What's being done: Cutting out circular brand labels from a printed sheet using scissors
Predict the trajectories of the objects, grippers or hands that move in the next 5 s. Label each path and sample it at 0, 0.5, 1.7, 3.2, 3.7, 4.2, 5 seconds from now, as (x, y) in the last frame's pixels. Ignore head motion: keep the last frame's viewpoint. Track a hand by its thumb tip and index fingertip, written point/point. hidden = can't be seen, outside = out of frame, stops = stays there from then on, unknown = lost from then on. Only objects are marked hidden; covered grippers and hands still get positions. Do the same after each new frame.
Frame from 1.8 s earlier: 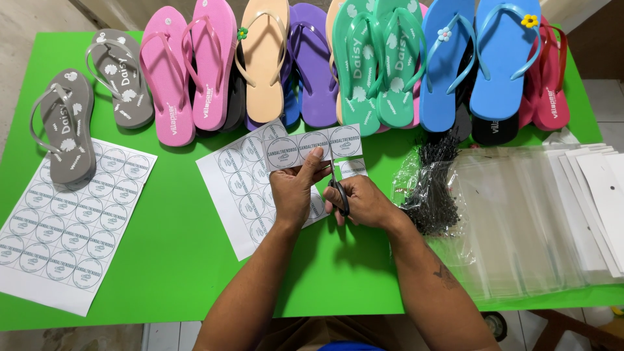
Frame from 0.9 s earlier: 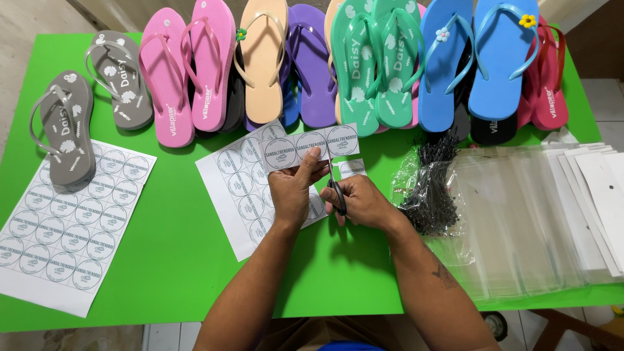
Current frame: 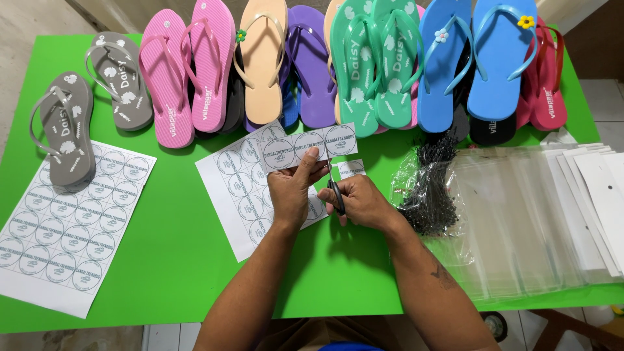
left hand: (318, 152)/(314, 153) (317, 151)/(313, 153) (321, 153)/(319, 159) (322, 152)/(319, 158) (326, 153)/(323, 160) stops

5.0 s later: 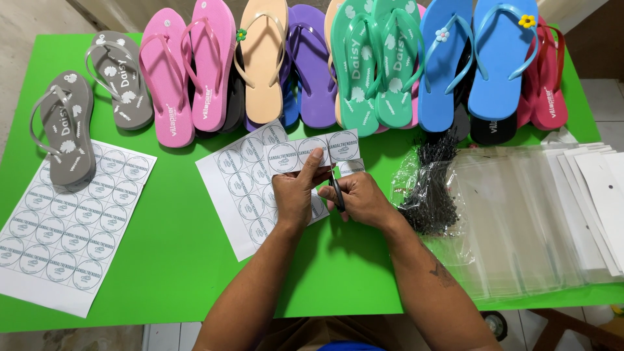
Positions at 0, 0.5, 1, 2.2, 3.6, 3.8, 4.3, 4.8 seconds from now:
black-handled scissors: (334, 181) (336, 182) (336, 182) (341, 178) (371, 161) (380, 158) (397, 153) (334, 192)
paper strip of round brand labels: (312, 152) (314, 153) (315, 153) (321, 156) (308, 160) (321, 150) (328, 144) (309, 135)
left hand: (325, 152)/(324, 161) (328, 153)/(324, 160) (327, 155)/(324, 160) (327, 166)/(323, 166) (335, 153)/(329, 152) (326, 153)/(323, 154) (324, 151)/(321, 154) (301, 146)/(301, 149)
right hand: (317, 188)/(329, 208) (319, 187)/(330, 207) (319, 187)/(329, 207) (322, 182)/(332, 203) (333, 172)/(348, 156) (342, 161)/(359, 150) (360, 147)/(374, 140) (322, 193)/(328, 218)

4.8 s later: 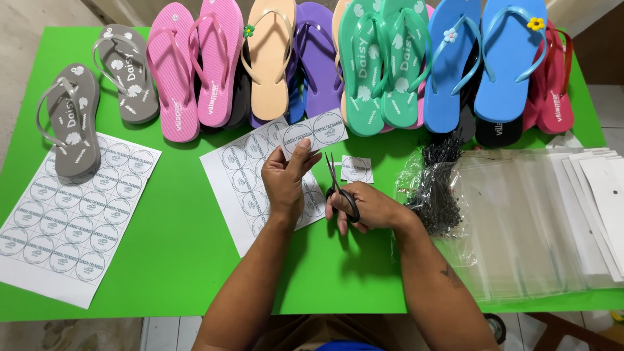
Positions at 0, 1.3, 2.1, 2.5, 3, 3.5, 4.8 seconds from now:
paper strip of round brand labels: (314, 133) (333, 145) (333, 144) (331, 143) stops
left hand: (306, 144)/(305, 147) (327, 152)/(324, 156) (327, 151)/(324, 155) (327, 150)/(324, 155) (325, 149)/(322, 154) (325, 149)/(322, 154) (320, 146)/(318, 151)

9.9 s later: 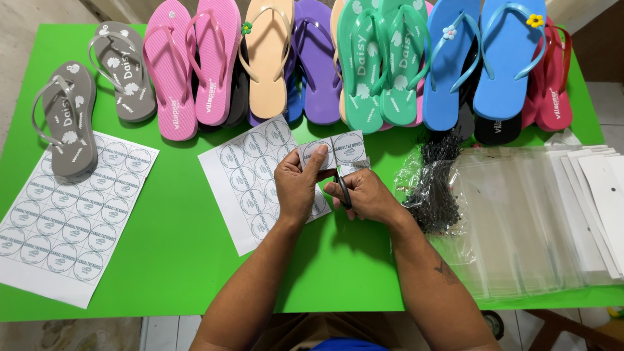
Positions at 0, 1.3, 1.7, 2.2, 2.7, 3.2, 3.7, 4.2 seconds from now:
black-handled scissors: (340, 178) (340, 176) (340, 176) (340, 176) (340, 176) (344, 174) (377, 155) (382, 158)
paper strip of round brand labels: (331, 151) (331, 153) (331, 153) (331, 153) (331, 153) (315, 158) (316, 161) (335, 151)
left hand: (324, 147)/(322, 150) (327, 149)/(325, 153) (327, 149)/(325, 154) (326, 150)/(324, 154) (327, 149)/(325, 154) (324, 147)/(322, 151) (333, 158)/(323, 155) (338, 166)/(320, 135)
right hand: (322, 185)/(336, 208) (322, 185)/(336, 208) (323, 185)/(337, 208) (322, 184)/(337, 208) (322, 184)/(338, 207) (329, 170)/(338, 204) (350, 152)/(348, 161) (345, 157)/(363, 147)

